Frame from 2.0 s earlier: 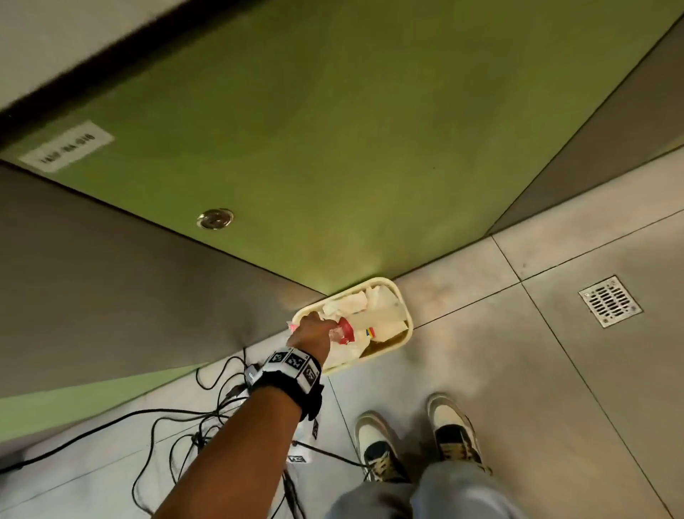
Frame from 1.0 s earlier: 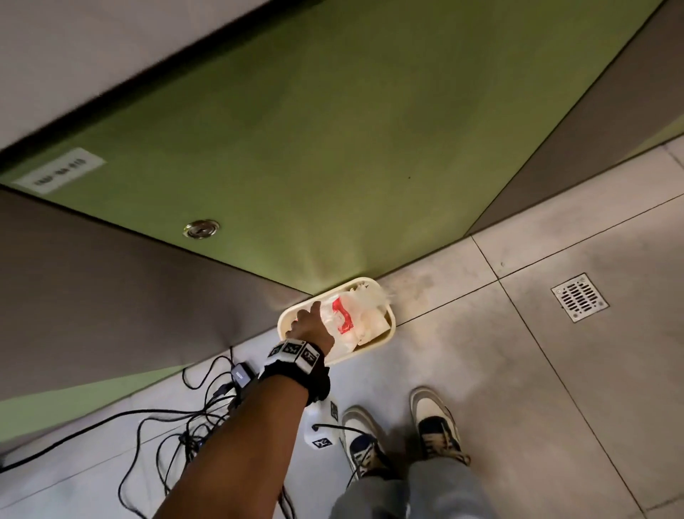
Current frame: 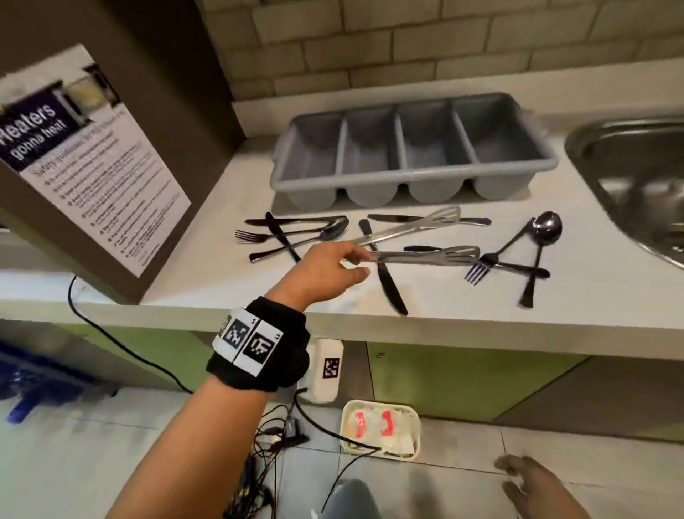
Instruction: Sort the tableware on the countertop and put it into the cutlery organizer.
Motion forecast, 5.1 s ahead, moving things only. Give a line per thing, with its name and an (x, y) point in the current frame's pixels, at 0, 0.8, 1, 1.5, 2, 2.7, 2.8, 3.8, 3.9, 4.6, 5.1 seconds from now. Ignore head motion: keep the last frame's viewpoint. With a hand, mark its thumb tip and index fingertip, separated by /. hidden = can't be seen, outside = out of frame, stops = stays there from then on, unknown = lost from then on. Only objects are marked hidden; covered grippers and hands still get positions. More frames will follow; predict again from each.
metal tongs: (411, 242) (411, 242) (411, 242) (381, 232) (405, 148) hidden hidden (373, 156) stops
metal spoon: (307, 239) (316, 240) (319, 239) (315, 219) (310, 142) (323, 163) stops
metal table knife: (382, 268) (382, 268) (382, 268) (382, 268) (382, 268) (382, 268) (382, 268) (382, 268) (382, 268) (374, 256) (372, 257)

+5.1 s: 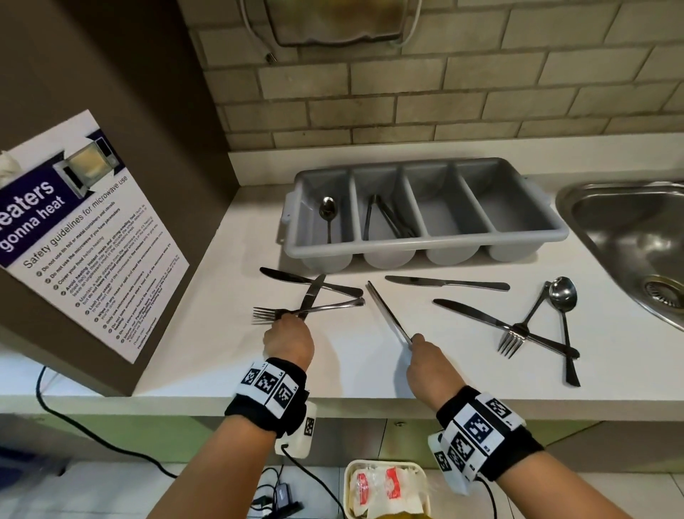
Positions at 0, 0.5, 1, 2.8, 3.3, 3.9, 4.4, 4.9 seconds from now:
metal table knife: (307, 303) (310, 306) (277, 290) hidden hidden (431, 217) stops
metal table knife: (398, 325) (400, 324) (379, 310) hidden hidden (437, 216) stops
metal fork: (526, 321) (526, 321) (526, 321) (526, 321) (526, 321) (526, 321) (529, 309) (500, 291)
left hand: (296, 332)/(289, 325) (280, 334)/(288, 321) (255, 322)/(263, 304) unknown
right hand: (422, 358)/(412, 346) (422, 360)/(414, 355) (399, 346)/(391, 347) unknown

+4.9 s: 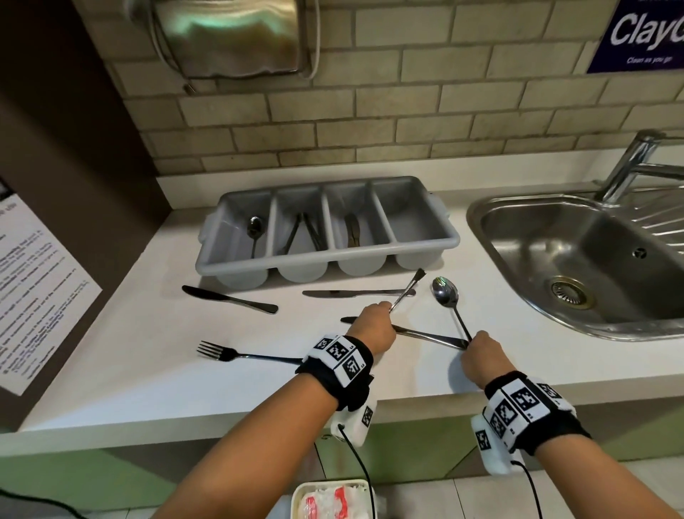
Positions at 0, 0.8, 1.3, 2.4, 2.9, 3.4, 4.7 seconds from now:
metal spoon: (456, 311) (483, 234) (473, 212) hidden hidden (256, 234) (256, 234)
metal table knife: (358, 293) (358, 293) (358, 293) (358, 293) (358, 293) (358, 293) (379, 279)
metal table knife: (406, 332) (406, 332) (406, 332) (406, 332) (406, 332) hidden (416, 266)
metal fork: (402, 296) (412, 196) hidden (391, 215) stops
left hand: (381, 323)/(389, 312) (407, 211)/(416, 214) (442, 202)/(439, 216) unknown
right hand: (477, 351)/(480, 347) (501, 279)/(495, 274) (483, 255)/(483, 250) unknown

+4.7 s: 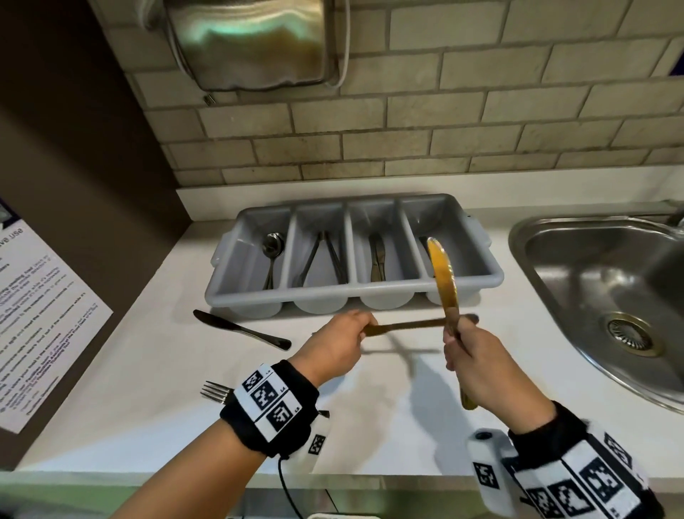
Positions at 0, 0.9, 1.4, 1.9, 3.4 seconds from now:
metal table knife: (406, 325) (442, 231) hidden hidden (351, 266)
metal table knife: (451, 316) (421, 272) hidden hidden (349, 267)
metal table knife: (242, 330) (242, 330) (242, 330) (242, 330) (230, 341)
metal fork: (219, 394) (219, 394) (219, 394) (219, 394) (238, 401)
left hand: (359, 330)/(374, 327) (397, 291)/(393, 265) unknown
right hand: (448, 333)/(444, 346) (423, 260)/(412, 267) unknown

